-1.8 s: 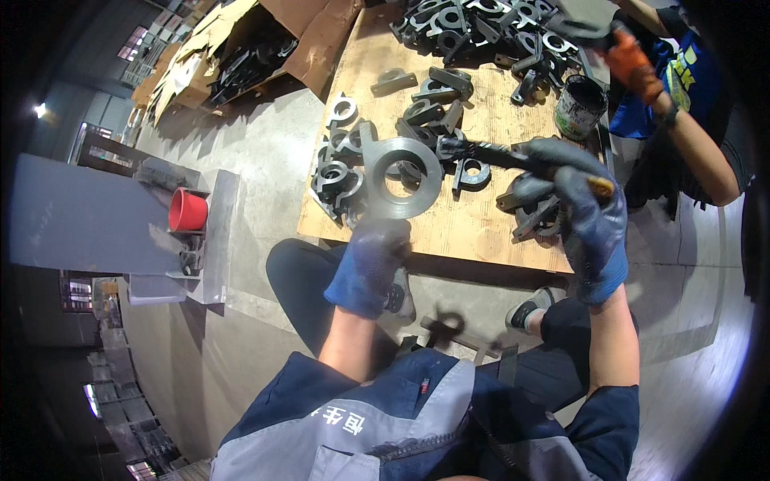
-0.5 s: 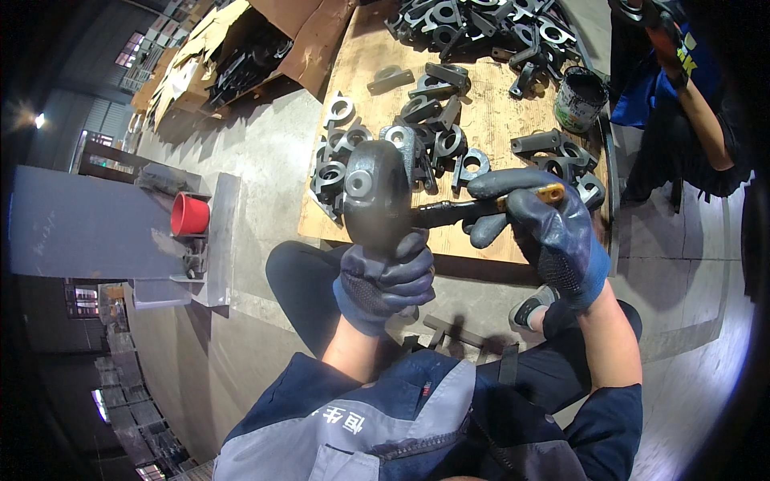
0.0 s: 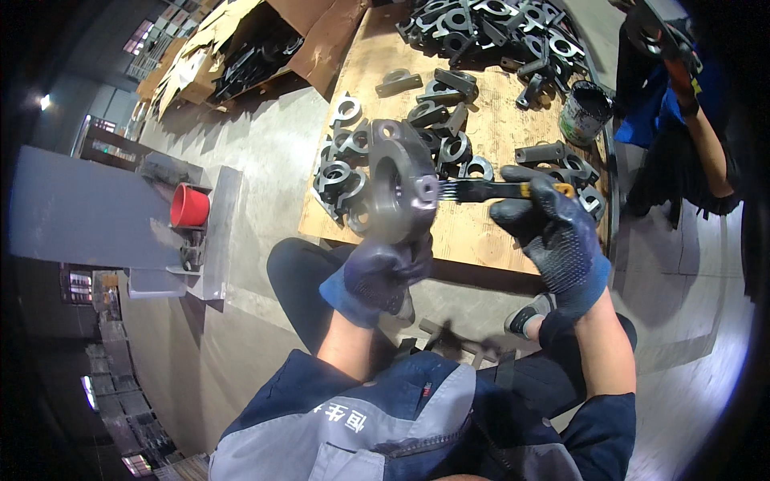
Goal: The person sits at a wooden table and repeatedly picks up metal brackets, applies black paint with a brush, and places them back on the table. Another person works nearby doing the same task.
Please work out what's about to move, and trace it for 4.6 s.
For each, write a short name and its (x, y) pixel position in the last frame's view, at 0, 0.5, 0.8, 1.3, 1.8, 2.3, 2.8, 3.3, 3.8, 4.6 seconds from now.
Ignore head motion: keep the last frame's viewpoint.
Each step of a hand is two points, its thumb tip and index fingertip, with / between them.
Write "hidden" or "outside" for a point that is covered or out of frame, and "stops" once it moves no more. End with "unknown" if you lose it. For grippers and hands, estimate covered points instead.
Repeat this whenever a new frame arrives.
paint brush with yellow-tipped handle: (499, 190) (577, 133) (561, 132) (561, 137) (623, 123) (608, 108) (608, 108) (603, 109) (616, 126) (541, 115)
metal ring bracket: (401, 186) (387, 185) (379, 199) (380, 202) (369, 203) (376, 205) stops
metal ring bracket: (476, 171) (476, 171) (476, 171) (476, 171) (476, 171) (476, 171) (474, 173) (450, 209) (419, 151) (435, 172)
left hand: (408, 252)/(414, 238) (382, 213)/(378, 209) (380, 225)/(373, 224) (380, 221)/(375, 221) (394, 198)/(382, 186) (461, 201)/(451, 193) (471, 197)/(464, 192) (455, 234)/(461, 229) (439, 193)/(449, 176) (437, 213)/(414, 165)
right hand: (523, 224)/(514, 181) (598, 176)/(600, 143) (590, 169)/(594, 143) (578, 183)/(587, 149) (630, 146)/(634, 126) (606, 104)/(605, 102) (611, 113)/(605, 101) (604, 111)/(599, 101) (633, 136)/(628, 124) (601, 163)/(564, 125)

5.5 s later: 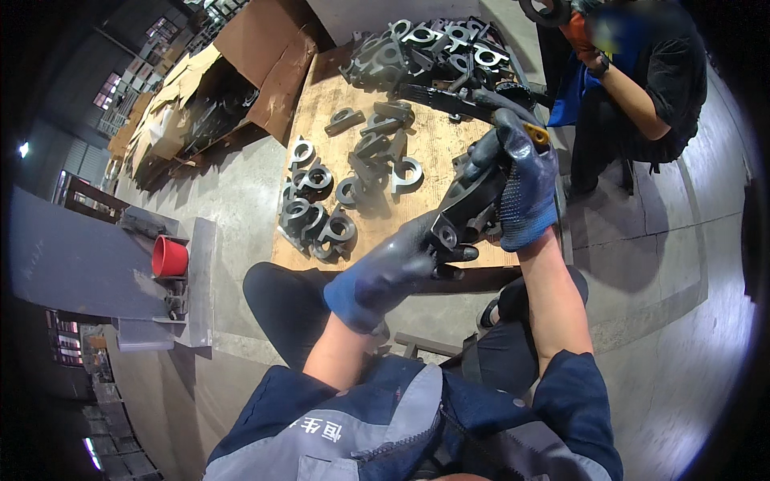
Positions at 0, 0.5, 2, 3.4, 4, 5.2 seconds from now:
paint brush with yellow-tipped handle: (472, 108) (480, 111) (426, 185) (416, 185) (411, 185) (417, 182)
metal ring bracket: (467, 204) (384, 195) (330, 186) (322, 183) (333, 178) (340, 183)
left hand: (451, 241)/(465, 218) (410, 236)/(415, 219) (358, 232)/(358, 225) (346, 224)/(353, 212) (355, 225)/(359, 213) (365, 217)/(370, 223)
right hand: (505, 119)/(486, 117) (526, 129)/(498, 105) (468, 171)/(434, 163) (445, 176)/(419, 166) (452, 171)/(412, 166) (455, 173)/(423, 170)

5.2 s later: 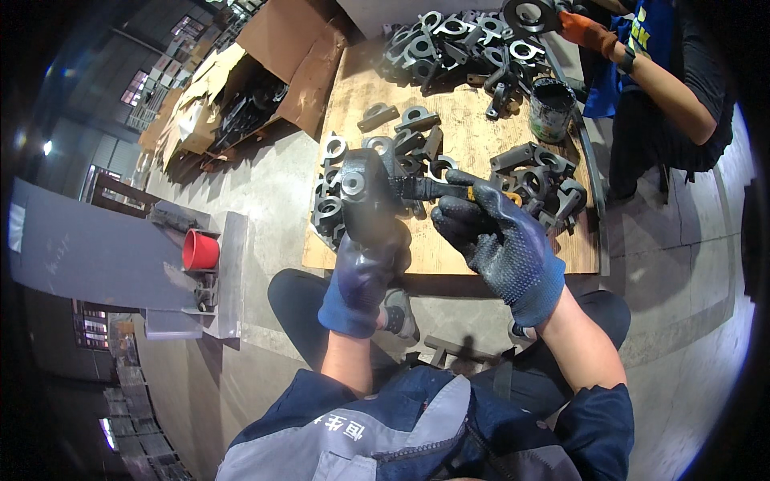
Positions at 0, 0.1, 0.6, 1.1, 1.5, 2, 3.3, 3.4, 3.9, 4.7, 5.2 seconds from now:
paint brush with yellow-tipped handle: (451, 191) (448, 187) (475, 188) (484, 150) (469, 159) (523, 128) (504, 120) (510, 116) (534, 109) (521, 119) (513, 145)
metal ring bracket: (367, 192) (369, 192) (380, 195) (467, 228) (465, 232) (372, 200) (340, 223) (338, 221) hidden hidden hidden
metal ring bracket: hidden hidden hidden (404, 193) (404, 193) (404, 193) (404, 193) (404, 193) (401, 197) (414, 248) (413, 233)
left hand: (395, 229)/(401, 232) (398, 230)/(403, 233) (393, 233)/(386, 209) (436, 259)/(425, 208) (443, 265)/(439, 234) (356, 239)/(348, 223) (353, 216)/(353, 217) (350, 211)/(345, 210) (405, 188)/(398, 193) (425, 264)/(398, 250) (432, 267)/(435, 268)
right hand: (492, 183)/(458, 177) (494, 180)/(457, 174) (519, 171)/(490, 166) (519, 164)/(492, 143) (505, 168)/(486, 156) (555, 159)/(540, 136) (516, 171)/(535, 130) (531, 164)/(544, 129) (583, 136)/(559, 111) (544, 167)/(550, 131) (540, 172)/(537, 143)

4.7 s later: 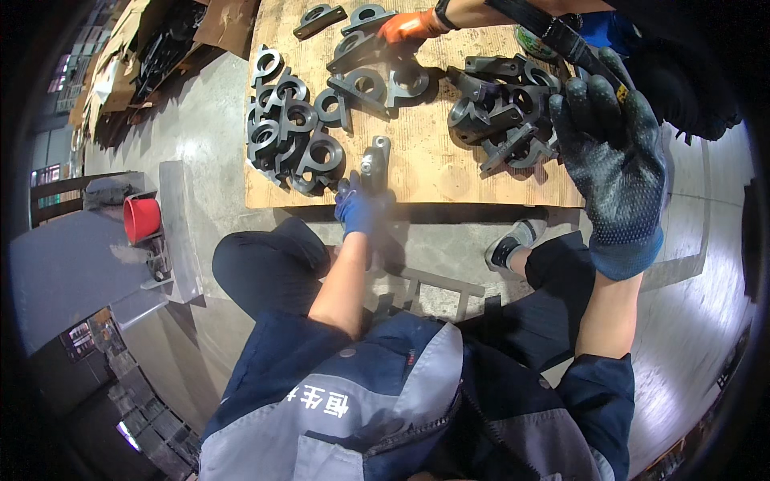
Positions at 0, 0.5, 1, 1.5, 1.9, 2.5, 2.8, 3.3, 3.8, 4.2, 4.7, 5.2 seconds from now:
paint brush with yellow-tipped handle: (565, 42) (538, 69) (450, 160) (457, 197) (471, 209) (446, 169) (450, 140) (456, 144) (453, 150) (471, 150) (440, 156) (448, 163)
metal ring bracket: (375, 174) (372, 156) (335, 153) (333, 171) (340, 175) (320, 151) (326, 147) (332, 142) (331, 145) (325, 157) (324, 157) (335, 148)
left hand: (388, 189)/(355, 174) (397, 192)/(400, 193) (382, 183)/(378, 172) (386, 196)/(374, 167) (383, 188)/(371, 151) (369, 164)/(364, 156) (369, 160)/(363, 149) (375, 164)/(369, 145) (381, 166)/(375, 148) (371, 171)/(368, 157) stops
right hand: (597, 121)/(600, 69) (576, 116)/(571, 75) (495, 158)/(469, 136) (497, 198)/(461, 175) (526, 223)/(481, 171) (496, 172)/(447, 150) (508, 156)/(457, 127) (511, 153)/(452, 128) (515, 159)/(451, 125) (497, 202)/(490, 126) (485, 169)/(456, 142) (477, 188)/(441, 149)

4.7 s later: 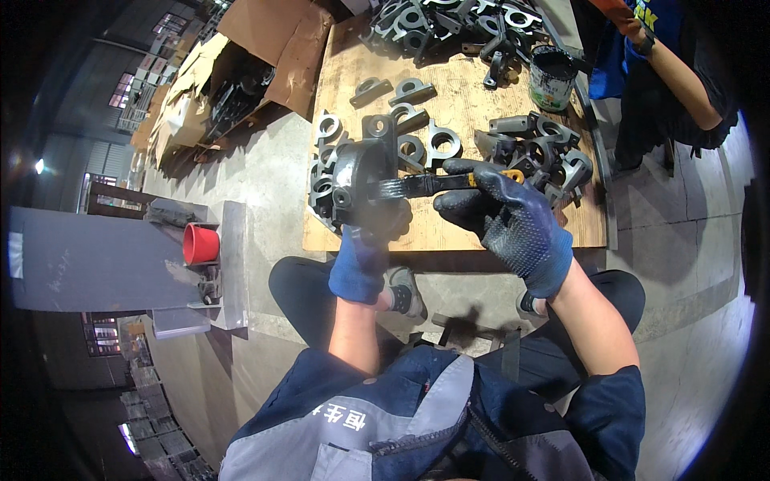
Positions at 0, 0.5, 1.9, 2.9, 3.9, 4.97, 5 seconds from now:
paint brush with yellow-tipped handle: (443, 183) (446, 185) (503, 136) (506, 113) (431, 198) (442, 193) (442, 193)
metal ring bracket: (366, 180) (372, 177) (488, 216) (331, 182) (376, 178) (384, 177) (383, 177)
left hand: (404, 204)/(402, 195) (405, 203)/(404, 193) (455, 238)/(451, 199) (361, 198)/(332, 188) (394, 214)/(369, 204) (397, 223)/(368, 194) (397, 223)/(369, 194)
right hand: (474, 190)/(454, 174) (465, 199)/(444, 179) (534, 141)/(513, 128) (548, 153)/(537, 127) (442, 213)/(428, 189) (449, 208)/(434, 184) (450, 209)/(434, 183)

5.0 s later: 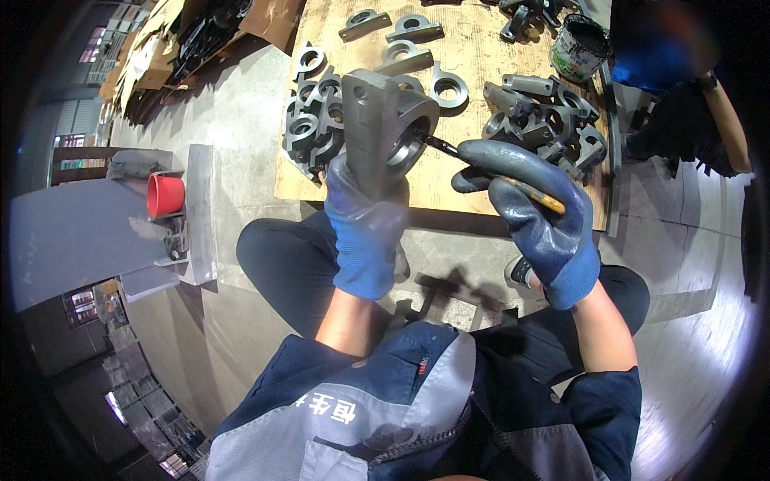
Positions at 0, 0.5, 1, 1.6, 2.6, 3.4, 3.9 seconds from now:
paint brush with yellow-tipped handle: (487, 170) (493, 174) (580, 106) (616, 82) (604, 25) (603, 44) (613, 70)
metal ring bracket: (387, 126) (393, 126) (422, 173) (397, 164) (397, 164) hidden hidden
metal ring bracket: (408, 87) (408, 87) (408, 87) (408, 87) (397, 101) (402, 120) (367, 88)
left hand: (398, 183)/(367, 146) (400, 181)/(384, 150) (410, 202)/(410, 194) (370, 111)/(373, 89) (393, 113)/(397, 131) (418, 147)/(424, 153) (410, 135)/(403, 123)
right hand: (497, 194)/(475, 152) (527, 207)/(500, 158) (626, 133)/(613, 109) (638, 134)/(653, 98) (603, 10)/(604, 15) (610, 47)/(604, 43) (644, 95)/(634, 81)

